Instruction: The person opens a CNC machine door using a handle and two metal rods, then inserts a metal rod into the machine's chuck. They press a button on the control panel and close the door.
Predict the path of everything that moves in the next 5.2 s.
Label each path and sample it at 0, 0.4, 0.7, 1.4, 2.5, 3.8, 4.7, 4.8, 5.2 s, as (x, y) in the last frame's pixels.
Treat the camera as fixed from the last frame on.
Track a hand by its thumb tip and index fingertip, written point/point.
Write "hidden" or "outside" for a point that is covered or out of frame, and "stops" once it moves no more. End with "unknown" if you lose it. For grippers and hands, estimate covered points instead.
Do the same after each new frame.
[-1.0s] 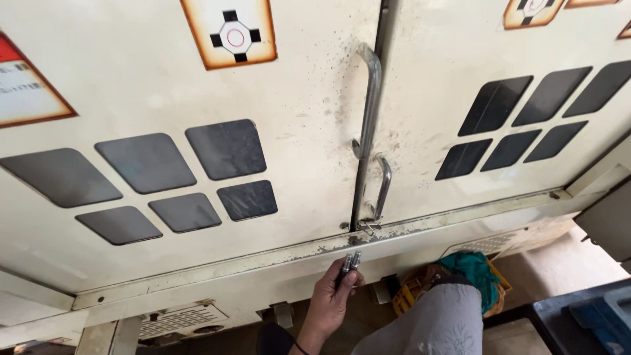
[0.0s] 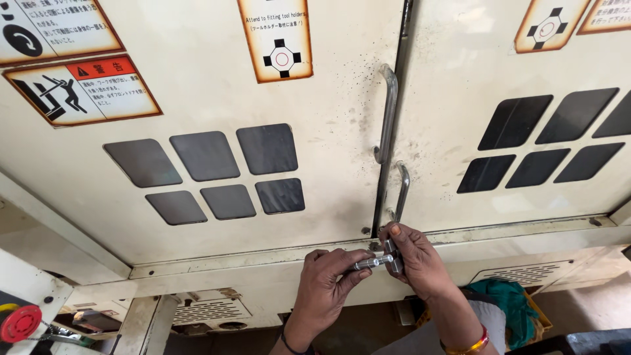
machined steel rod: (367, 263) (371, 269) (382, 278) (377, 301) (368, 278) (388, 345) (392, 340) (393, 340) (392, 353)
machined steel rod: hidden hidden (359, 280) (348, 295) (334, 282) (359, 298) (366, 303) (367, 304) (361, 311)
flat metal snap gauge: (393, 256) (393, 265) (393, 275) (395, 296) (403, 288) (386, 302) (395, 297) (395, 298) (386, 313)
left hand: (370, 273)/(370, 256) (372, 278)/(371, 261) (374, 289)/(374, 274) (365, 305)/(358, 299) (354, 285)/(346, 295) (377, 301)/(372, 292) (376, 313)/(374, 294) (375, 312)/(375, 294) (372, 319)/(371, 306)
right hand: (397, 226)/(384, 246) (393, 235)/(383, 254) (389, 244)/(383, 265) (383, 265)/(384, 290) (412, 266)/(396, 285) (390, 271)/(380, 292) (403, 265)/(403, 297) (402, 267)/(402, 298) (387, 280)/(375, 300)

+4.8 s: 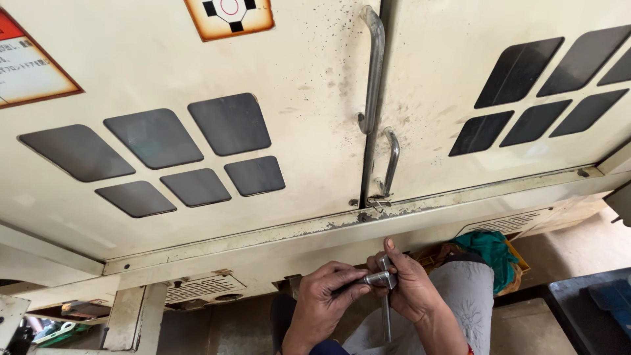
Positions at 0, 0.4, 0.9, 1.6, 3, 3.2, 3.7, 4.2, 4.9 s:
machined steel rod: (386, 314) (386, 326) (383, 326) (386, 320) (400, 342) (413, 334) (389, 325) outside outside
machined steel rod: (359, 283) (353, 289) (351, 293) (359, 293) (357, 314) (283, 278) (386, 304) (509, 321) outside
flat metal snap gauge: (386, 271) (378, 286) (375, 290) (388, 280) (378, 315) (402, 301) (405, 280) (516, 309) outside
left hand: (368, 291)/(366, 272) (364, 297)/(363, 283) (365, 301)/(358, 292) (366, 302)/(362, 287) (366, 320)/(360, 304) (321, 279)/(315, 259) (386, 316)/(392, 296) (400, 313)/(403, 302) (354, 298)/(356, 293)
right hand: (393, 239)/(394, 270) (378, 253)/(366, 273) (376, 255)/(370, 278) (390, 246)/(396, 277) (375, 277)/(380, 304) (400, 263)/(396, 291) (414, 266)/(396, 275) (546, 317)/(508, 317) outside

